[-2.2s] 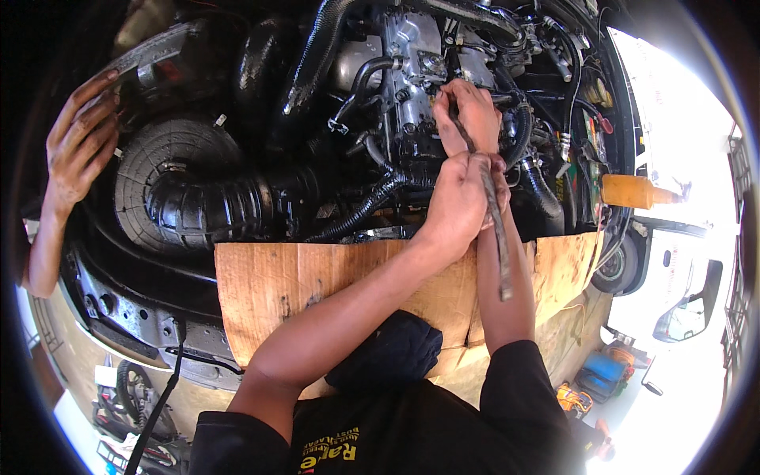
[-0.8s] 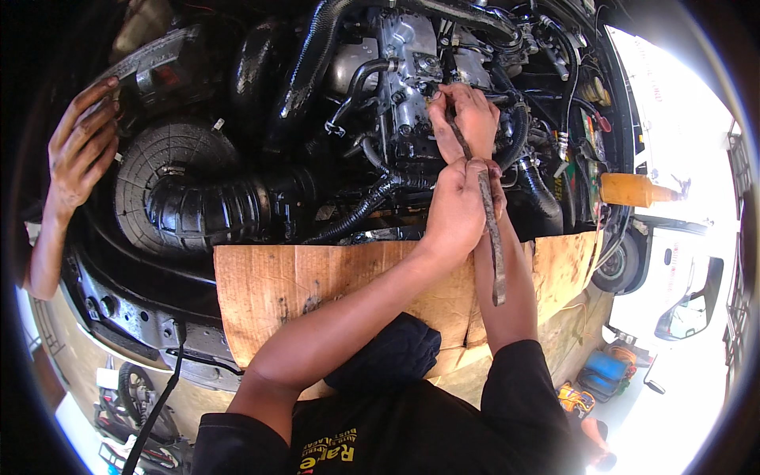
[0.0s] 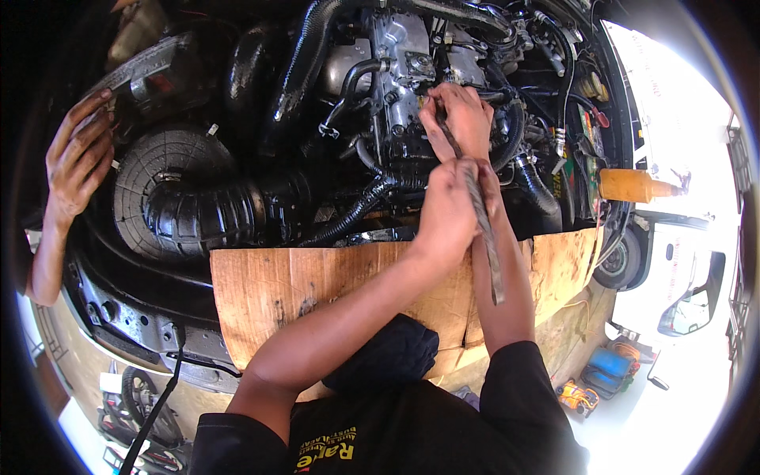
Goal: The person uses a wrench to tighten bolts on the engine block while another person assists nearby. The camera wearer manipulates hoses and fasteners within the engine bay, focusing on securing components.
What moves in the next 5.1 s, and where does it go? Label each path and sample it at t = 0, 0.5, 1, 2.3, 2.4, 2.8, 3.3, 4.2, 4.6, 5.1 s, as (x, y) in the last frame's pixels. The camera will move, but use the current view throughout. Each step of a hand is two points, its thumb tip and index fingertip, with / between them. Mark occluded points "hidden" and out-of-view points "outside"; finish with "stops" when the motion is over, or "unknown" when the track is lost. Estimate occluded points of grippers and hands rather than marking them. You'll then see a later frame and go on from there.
right hand: (425, 110)/(432, 95) (427, 104)/(433, 95) (429, 103)/(433, 94) (440, 101)/(446, 92) (440, 102)/(446, 93) (436, 104)/(441, 90) (430, 105)/(439, 92) (426, 103)/(433, 89) stops

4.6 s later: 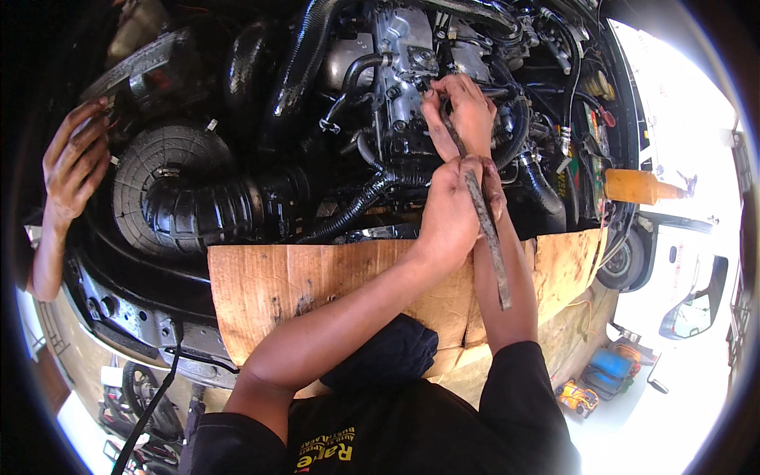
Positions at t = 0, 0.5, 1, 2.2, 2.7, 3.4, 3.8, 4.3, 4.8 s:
long bent rusty metal wrench: (479, 199) (474, 199) (462, 204) (477, 203) (485, 201) (495, 186) (514, 173) (534, 155) (528, 149)
left hand: (472, 155)/(494, 171) (474, 154)/(490, 172) (448, 152)/(462, 166) (458, 142)/(481, 165) (464, 143)/(481, 163) (466, 131)/(488, 154) (478, 127)/(504, 149) (499, 129)/(527, 151) (528, 167)/(544, 157)
right hand: (429, 98)/(437, 87) (427, 97)/(434, 88) (421, 100)/(422, 89) (426, 90)/(430, 83) (424, 89)/(428, 80) (422, 82)/(431, 76) (422, 80)/(429, 76) stops

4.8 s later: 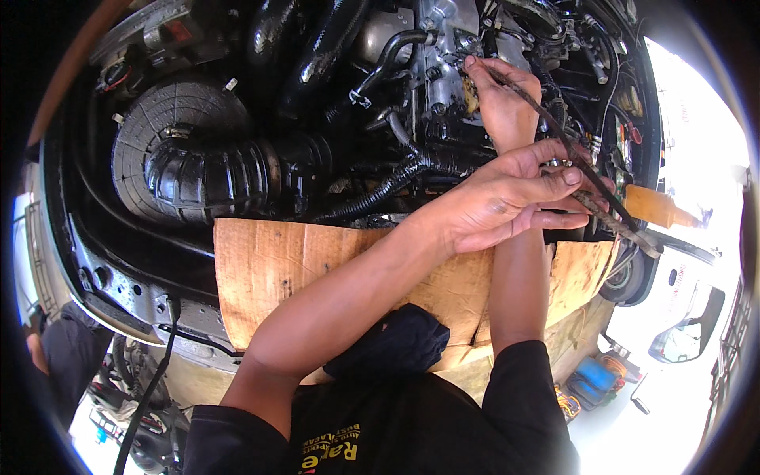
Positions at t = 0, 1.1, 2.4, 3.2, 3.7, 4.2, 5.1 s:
long bent rusty metal wrench: (576, 158) (569, 179) (556, 190) (555, 186) (546, 176) (540, 169) (554, 164)
left hand: (583, 179)/(594, 171) (569, 182)/(571, 175) (545, 180)/(552, 176) (547, 183)/(555, 179) (535, 171)/(544, 157) (529, 111)/(545, 160) (536, 109)/(558, 157)
right hand: (474, 62)/(477, 68) (469, 67)/(476, 64) (458, 72)/(463, 66) (459, 66)/(466, 61) (465, 63)/(466, 53) (461, 63)/(461, 55) (461, 71)/(457, 58)

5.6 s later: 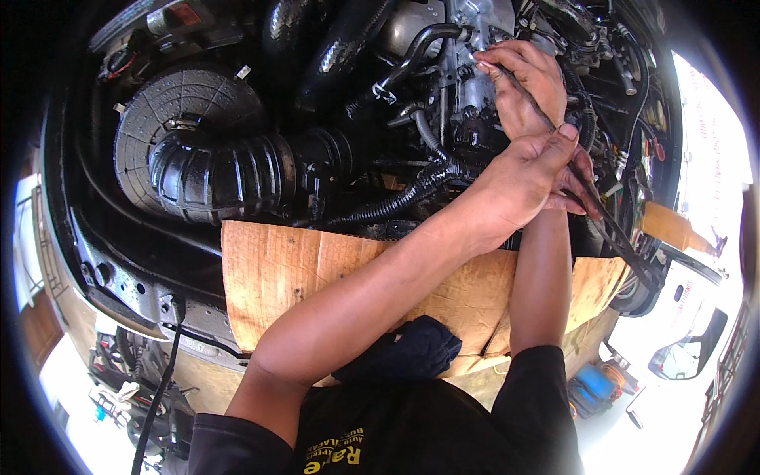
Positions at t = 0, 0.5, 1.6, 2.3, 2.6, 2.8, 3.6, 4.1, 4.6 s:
left hand: (567, 115)/(586, 170) (565, 112)/(586, 166) (569, 118)/(583, 172) (569, 113)/(587, 171) (569, 114)/(586, 172) (573, 116)/(588, 174) (566, 111)/(586, 165) (563, 114)/(590, 149) (556, 107)/(584, 150)

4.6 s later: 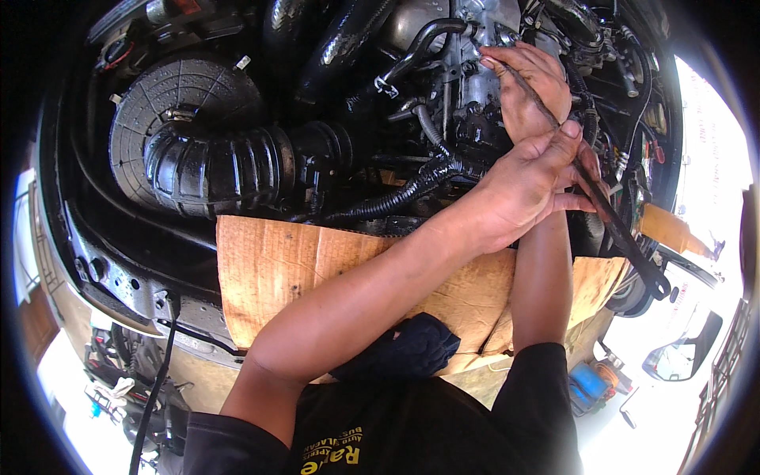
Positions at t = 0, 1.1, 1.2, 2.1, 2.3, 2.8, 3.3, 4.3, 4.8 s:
long bent rusty metal wrench: (583, 171) (584, 169) (585, 170) (584, 175) (594, 195) (616, 163) (666, 136) (606, 177) (601, 192)
left hand: (562, 106)/(588, 151) (566, 109)/(590, 153) (568, 115)/(594, 150) (580, 118)/(598, 178) (589, 134)/(601, 194) (588, 139)/(606, 177) (591, 146)/(610, 180) (604, 165)/(620, 189) (601, 173)/(607, 205)
right hand: (493, 66)/(482, 52) (488, 64)/(482, 50) (489, 64)/(484, 51) (493, 64)/(490, 52) (506, 76)/(504, 66) (513, 65)/(512, 63) (519, 65)/(518, 64) (515, 63)/(521, 66) (511, 65)/(517, 67)

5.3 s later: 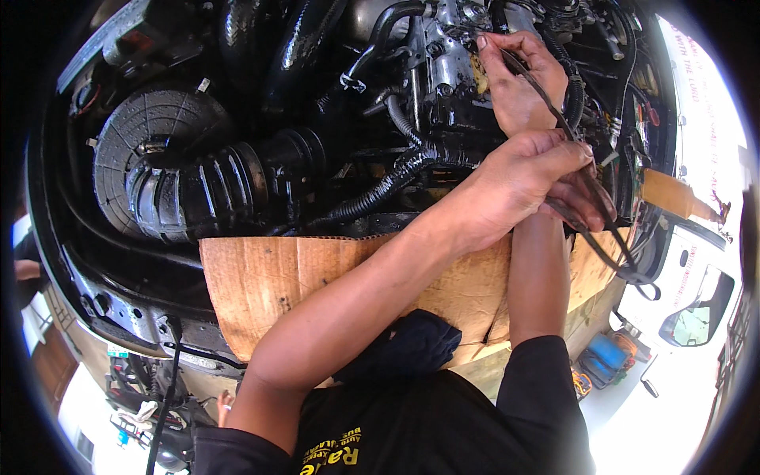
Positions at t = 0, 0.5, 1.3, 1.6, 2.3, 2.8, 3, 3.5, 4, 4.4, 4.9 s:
long bent rusty metal wrench: (584, 170) (563, 181) (561, 191) (554, 192) (558, 192) (559, 192) (560, 193) (559, 187) (567, 180) (594, 146) (616, 135)
left hand: (583, 147)/(594, 179) (564, 144)/(573, 178) (557, 154)/(557, 193) (552, 150)/(552, 194) (556, 149)/(554, 192) (558, 151)/(553, 188) (559, 153)/(555, 191) (555, 142)/(552, 192) (565, 124)/(571, 176) (549, 92)/(629, 188) (583, 116)/(622, 165)
right hand: (478, 41)/(486, 43) (472, 44)/(478, 44) (474, 49)/(480, 50) (463, 51)/(471, 52) (466, 47)/(474, 49) (478, 45)/(485, 49) (475, 44)/(481, 47) (470, 50)/(481, 51) (469, 43)/(483, 50) (472, 39)/(485, 49) (480, 35)/(490, 45)

